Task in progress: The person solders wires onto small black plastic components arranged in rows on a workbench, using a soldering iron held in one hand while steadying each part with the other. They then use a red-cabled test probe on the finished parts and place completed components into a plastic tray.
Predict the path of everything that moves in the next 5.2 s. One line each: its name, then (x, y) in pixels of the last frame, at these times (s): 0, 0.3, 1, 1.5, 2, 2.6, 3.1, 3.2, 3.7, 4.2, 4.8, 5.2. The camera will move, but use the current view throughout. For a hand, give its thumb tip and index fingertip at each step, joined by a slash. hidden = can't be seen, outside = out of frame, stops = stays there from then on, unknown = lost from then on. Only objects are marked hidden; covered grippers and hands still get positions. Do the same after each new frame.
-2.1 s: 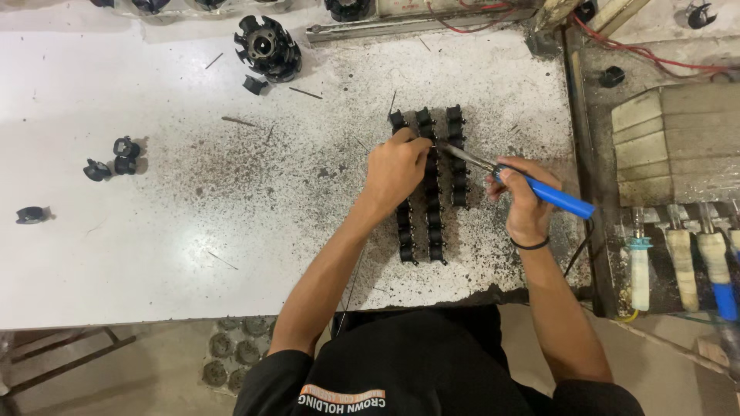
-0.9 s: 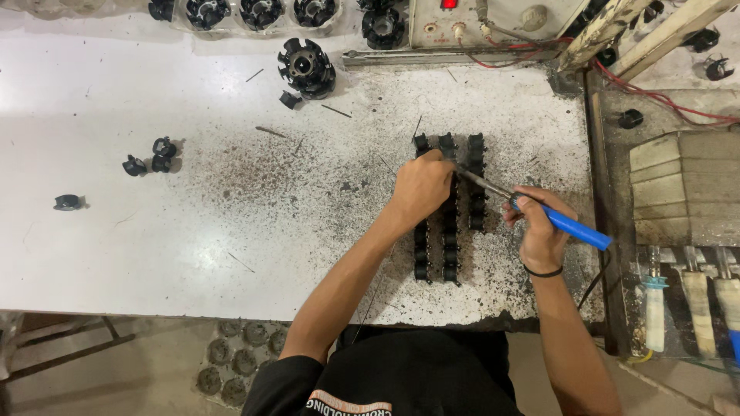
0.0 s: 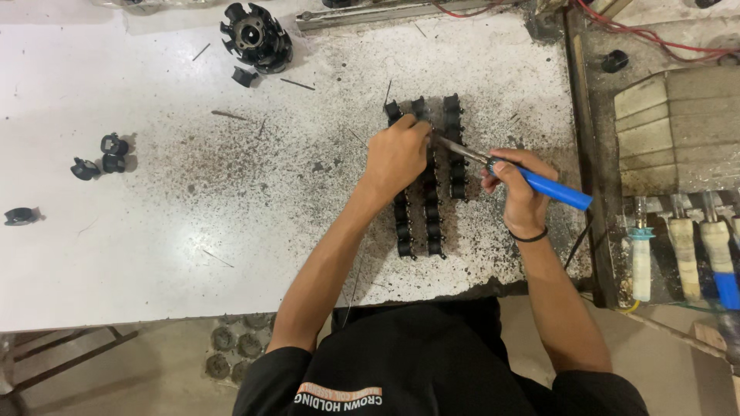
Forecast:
blue-handled soldering iron: (513, 171) (450, 150) (146, 323) outside outside outside outside outside outside outside outside outside
thin solder wire: (431, 132) (366, 117) (82, 267) outside outside outside outside outside outside outside outside outside
left hand: (425, 138)/(425, 135) (358, 114)/(356, 113) (71, 274)/(78, 266) outside outside outside outside outside outside outside outside outside
right hand: (503, 162)/(495, 152) (439, 138)/(434, 128) (133, 314)/(141, 299) outside outside outside outside outside outside outside outside outside

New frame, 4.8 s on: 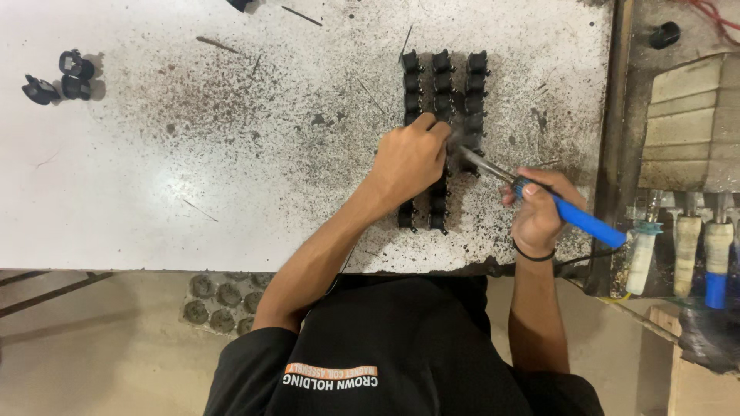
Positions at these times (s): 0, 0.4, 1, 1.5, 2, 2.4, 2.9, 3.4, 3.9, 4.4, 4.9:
blue-handled soldering iron: (541, 195) (526, 209) (499, 191) (486, 203) (479, 206) (472, 196) (463, 185) (468, 187) (480, 167) (500, 136) (497, 122)
thin solder wire: (449, 136) (443, 145) (420, 133) (407, 142) (403, 148) (394, 137) (382, 129) (389, 133) (406, 105) (425, 77) (416, 46)
left hand: (441, 143)/(443, 136) (428, 152)/(436, 144) (408, 142)/(412, 135) (400, 147)/(404, 143) (391, 152)/(395, 150) (386, 141)/(386, 136) (369, 140)/(376, 129) (378, 144)/(386, 128) (396, 110)/(401, 106) (411, 86)/(419, 77) (402, 63)/(410, 45)
right hand: (536, 188)/(529, 173) (522, 202)/(518, 189) (495, 185)/(491, 172) (486, 198)/(482, 185) (475, 201)/(472, 187) (468, 190)/(465, 177) (458, 181)/(454, 169) (467, 179)/(460, 169) (479, 158)/(474, 148) (497, 131)/(492, 119) (497, 119)/(491, 106)

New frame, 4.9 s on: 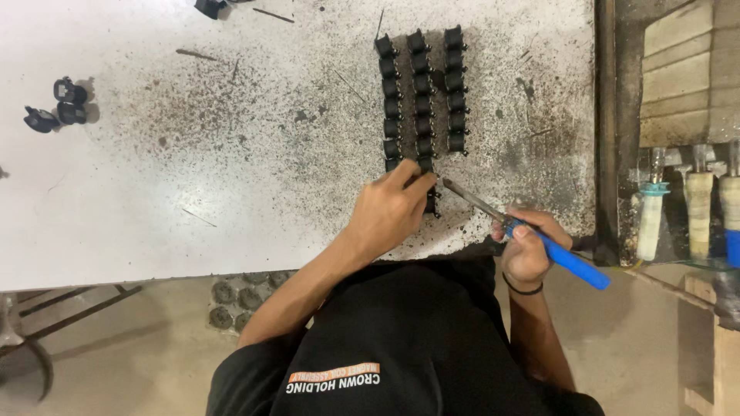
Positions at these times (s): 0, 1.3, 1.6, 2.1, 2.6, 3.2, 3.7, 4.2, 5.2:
blue-handled soldering iron: (525, 233) (518, 171) (537, 158) (550, 135) (600, 113) (551, 119) (562, 101) (587, 79) (691, 61)
thin solder wire: (437, 178) (432, 126) (444, 117) (457, 102) (453, 78) (458, 86) (465, 64) (486, 55) (492, 53)
left hand: (424, 193)/(431, 178) (421, 138)/(429, 126) (432, 128)/(438, 120) (438, 109)/(449, 101) (446, 91)/(448, 79) (448, 101)/(456, 86) (451, 81)/(462, 64) (465, 72)/(479, 58) (465, 74)/(478, 61)
right hand: (525, 232)/(517, 214) (508, 177)/(499, 162) (535, 164)/(526, 151) (533, 140)/(524, 129) (594, 132)/(584, 114) (548, 135)/(534, 125) (558, 118)/(550, 107) (572, 101)/(562, 87) (677, 87)/(674, 72)

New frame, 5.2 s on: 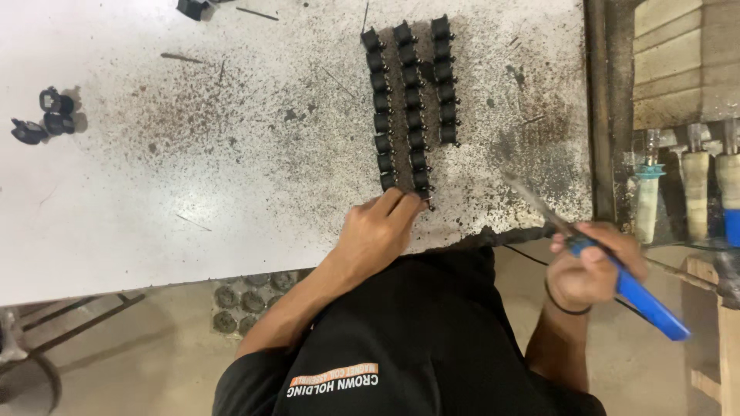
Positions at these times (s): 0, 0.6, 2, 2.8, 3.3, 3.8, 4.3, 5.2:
blue-handled soldering iron: (594, 254) outside outside outside hidden hidden hidden hidden
soldering iron with cream and blue handle: (731, 183) (731, 183) (691, 296) (603, 213) (702, 99) (678, 119) (685, 132) (691, 126)
thin solder wire: (423, 205) hidden (601, 365) (697, 303) outside (625, 61) (637, 79) (641, 74)
left hand: (400, 221)/(410, 214) (340, 310)/(350, 302) (585, 366)/(597, 362) (687, 311)/(697, 306) outside (609, 71)/(619, 63) (629, 80)/(631, 78) (631, 76)/(637, 72)
right hand: (594, 251)/(593, 231) outside (709, 326)/outside (589, 338)/(625, 316) outside outside outside outside

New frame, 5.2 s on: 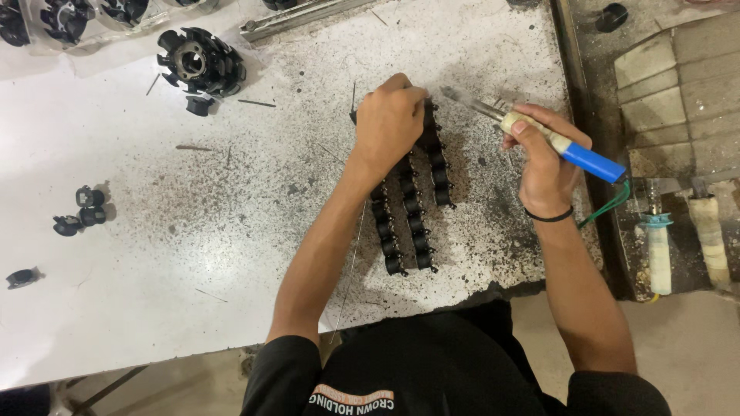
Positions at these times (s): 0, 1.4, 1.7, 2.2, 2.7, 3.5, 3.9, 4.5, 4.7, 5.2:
soldering iron with cream and blue handle: (532, 132) (544, 130) (547, 125) (550, 123) (551, 120) (575, 137) (546, 138) (548, 137) stops
thin solder wire: (428, 98) (438, 101) (441, 98) (442, 95) (441, 93) (433, 88) (438, 102) stops
left hand: (418, 101)/(425, 96) (429, 103)/(432, 104) (433, 101)/(434, 103) (434, 97)/(434, 99) (431, 96)/(434, 93) (422, 97)/(423, 89) (428, 109)/(433, 103) stops
right hand: (520, 125)/(515, 108) (536, 121)/(524, 109) (542, 115)/(531, 104) (542, 111)/(530, 103) (545, 107)/(533, 99) (567, 126)/(557, 113) (539, 130)/(530, 116) stops

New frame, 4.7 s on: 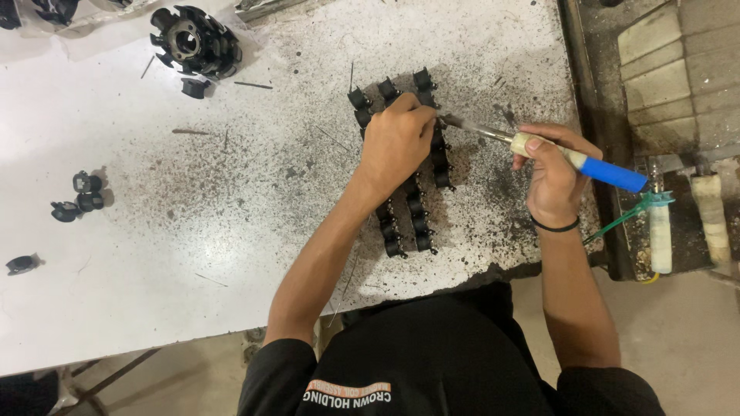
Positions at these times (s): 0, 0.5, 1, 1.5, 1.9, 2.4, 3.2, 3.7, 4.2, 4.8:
soldering iron with cream and blue handle: (543, 150) (546, 148) (541, 155) (564, 161) (535, 175) (530, 169) (531, 165) (550, 180) (530, 185) (528, 178)
thin solder wire: (438, 116) (434, 114) (436, 116) (433, 120) (432, 132) (430, 128) (429, 125) (416, 123) (432, 136) (431, 129)
left hand: (428, 119)/(431, 116) (425, 121)/(429, 117) (427, 122)/(431, 118) (426, 124)/(424, 118) (419, 139)/(426, 131) (417, 134)/(426, 126) (417, 132)/(421, 127) (408, 133)/(410, 121) (420, 145)/(428, 135) (422, 136)/(426, 130)
right hand: (536, 140)/(525, 129) (538, 140)/(528, 128) (537, 144)/(527, 131) (559, 154)/(550, 141) (530, 164)/(520, 152) (525, 159)/(514, 145) (528, 157)/(519, 143) (544, 172)/(538, 157) (526, 176)/(520, 163) (521, 169)/(516, 156)

